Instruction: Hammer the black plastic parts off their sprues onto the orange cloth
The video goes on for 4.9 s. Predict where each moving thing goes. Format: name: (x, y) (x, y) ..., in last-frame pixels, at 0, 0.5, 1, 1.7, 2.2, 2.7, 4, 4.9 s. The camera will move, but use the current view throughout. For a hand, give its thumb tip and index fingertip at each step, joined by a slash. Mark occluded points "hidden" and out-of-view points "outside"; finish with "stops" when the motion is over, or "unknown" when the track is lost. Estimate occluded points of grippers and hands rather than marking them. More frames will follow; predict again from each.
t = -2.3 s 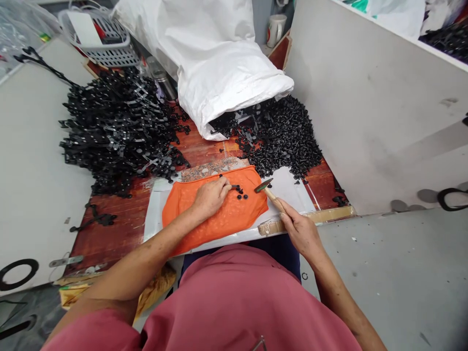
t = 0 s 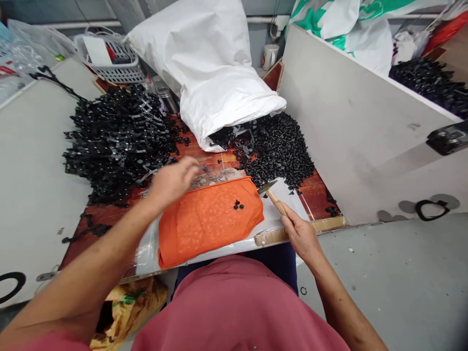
wooden-handled hammer: (282, 210) (281, 215) (282, 217) (283, 218) (283, 218) (283, 216) (279, 215) (270, 210)
black plastic sprue: hidden hidden hidden hidden (249, 145) (218, 202) (222, 198) (222, 198)
left hand: (196, 169)/(195, 169) (238, 201)/(237, 207) (228, 204)/(231, 204) (267, 148)/(266, 150) (249, 135)/(250, 140) (215, 197)/(212, 210) (219, 189)/(218, 199) (220, 190)/(220, 199)
right hand: (284, 217)/(279, 201) (284, 221)/(278, 207) (284, 221)/(278, 208) (286, 222)/(278, 208) (285, 221)/(279, 209) (282, 221)/(278, 208) (282, 220)/(276, 208) (270, 214)/(263, 201)

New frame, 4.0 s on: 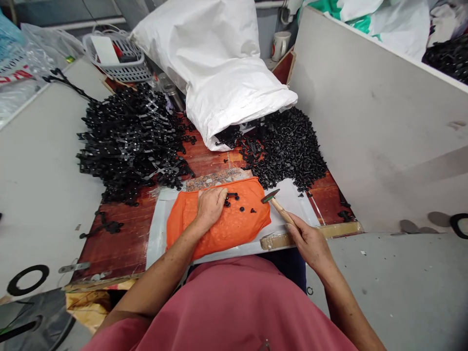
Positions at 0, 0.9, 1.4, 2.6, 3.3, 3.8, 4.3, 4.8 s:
wooden-handled hammer: (287, 218) (278, 214) (277, 214) (271, 209) (268, 209) (270, 212) (268, 212) (267, 206)
black plastic sprue: (228, 199) (229, 200) (227, 201) (229, 204) (229, 203) (229, 204) (229, 205) (240, 212)
left hand: (226, 191)/(224, 200) (226, 191)/(226, 200) (226, 194)/(224, 205) (234, 197)/(228, 207) (233, 197)/(228, 207) (229, 197)/(228, 208) (230, 198)/(229, 204) (240, 206)/(239, 209)
right hand: (290, 225)/(284, 211) (278, 218)/(270, 204) (274, 217)/(268, 204) (272, 214)/(265, 195) (266, 214)/(260, 196) (270, 214)/(264, 195) (266, 217)/(259, 198) (257, 210)/(251, 196)

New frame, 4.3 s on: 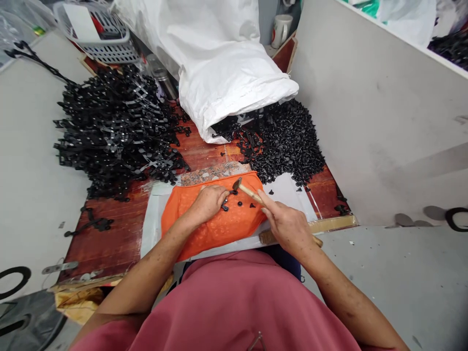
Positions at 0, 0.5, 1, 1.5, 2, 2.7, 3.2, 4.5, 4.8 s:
wooden-handled hammer: (267, 206) (267, 200) (273, 208) (286, 217) (284, 224) (274, 222) (268, 224) (249, 193) (283, 202)
black plastic sprue: (227, 199) (239, 206) (238, 204) (225, 213) (232, 216) (231, 217) (224, 211) (226, 222) (238, 208)
left hand: (227, 191)/(226, 198) (239, 200)/(238, 203) (234, 201)/(239, 192) (227, 200)/(213, 212) (235, 204)/(225, 217) (235, 207)/(228, 219) (206, 204)/(204, 201) (225, 215)/(227, 216) (237, 201)/(236, 203)
right hand: (265, 211)/(257, 192) (256, 204)/(250, 190) (254, 210)/(260, 210) (282, 220)/(273, 217) (284, 227)/(277, 216) (273, 226)/(265, 206) (268, 228)/(262, 209) (242, 195)/(246, 195) (280, 205)/(275, 200)

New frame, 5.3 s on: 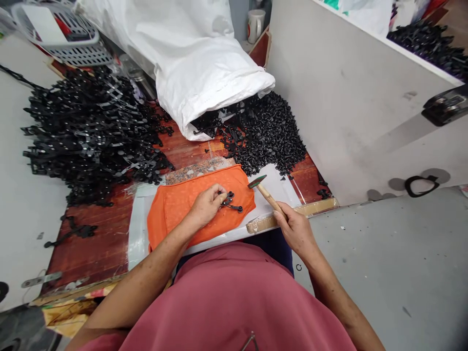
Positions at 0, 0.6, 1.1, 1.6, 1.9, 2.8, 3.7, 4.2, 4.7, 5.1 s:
wooden-handled hammer: (279, 210) (269, 204) (273, 206) (277, 207) (277, 208) (285, 199) stops
black plastic sprue: (229, 201) (230, 201) (195, 183) hidden hidden hidden hidden hidden hidden hidden
handful of small black plastic parts: hidden hidden hidden hidden hidden hidden (262, 150) (201, 194) stops
left hand: (227, 195)/(226, 198) (226, 195)/(226, 198) (191, 176)/(194, 175) (199, 154)/(201, 157) (245, 140)/(240, 137) (229, 150)/(222, 153) (259, 145)/(260, 147) (186, 185)/(196, 182) unknown
right hand: (276, 212)/(271, 205) (266, 211)/(260, 192) (275, 211)/(269, 196) (280, 211)/(272, 198) (280, 211)/(273, 198) (285, 180)/(281, 179) (253, 161)/(258, 144) (209, 188)/(205, 185) (225, 185)/(215, 186) (233, 211)/(218, 207)

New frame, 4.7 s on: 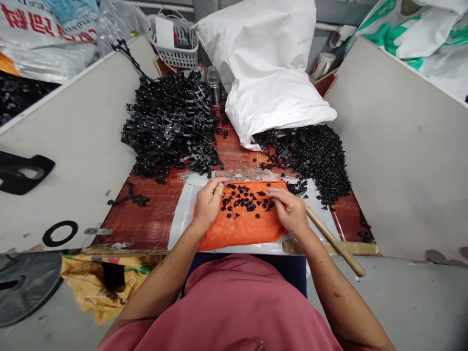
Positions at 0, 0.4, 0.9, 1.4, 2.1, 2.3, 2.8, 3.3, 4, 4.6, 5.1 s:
right hand: (276, 199)/(265, 196) (279, 225)/(268, 217) (280, 223)/(272, 215) (279, 223)/(271, 214) (279, 224)/(271, 217) (276, 225)/(268, 219) (243, 213)/(239, 212) (227, 205)/(225, 205) (220, 207)/(217, 209) (266, 206)/(260, 204) (271, 210)/(270, 209)

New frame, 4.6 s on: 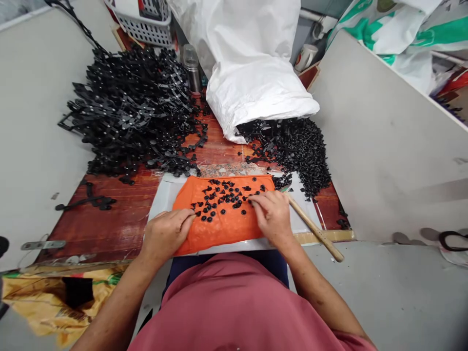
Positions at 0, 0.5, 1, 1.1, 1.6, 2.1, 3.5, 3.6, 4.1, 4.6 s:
handful of small black plastic parts: (227, 197) (235, 195) (237, 194) (237, 195) (230, 194) (228, 197) (233, 197) stops
small black sprue piece: hidden hidden hidden hidden hidden hidden (263, 158) (265, 157) (271, 194) (221, 239)
left hand: (192, 216)/(192, 216) (223, 201)/(224, 200) (231, 203)/(232, 201) (235, 204)/(233, 203) (240, 208)/(237, 211) (214, 199)/(214, 199) (206, 217)/(207, 218) (209, 220)/(210, 221) (232, 210)/(232, 191) (207, 228)/(207, 210)
right hand: (252, 201)/(245, 200) (258, 206)/(256, 204) (248, 198)/(246, 198) (245, 196)/(244, 198) (254, 193)/(251, 195) (246, 187)/(246, 191) (263, 159)/(262, 156) (266, 152)/(267, 153) (284, 194)/(274, 189) (234, 253)/(228, 252)

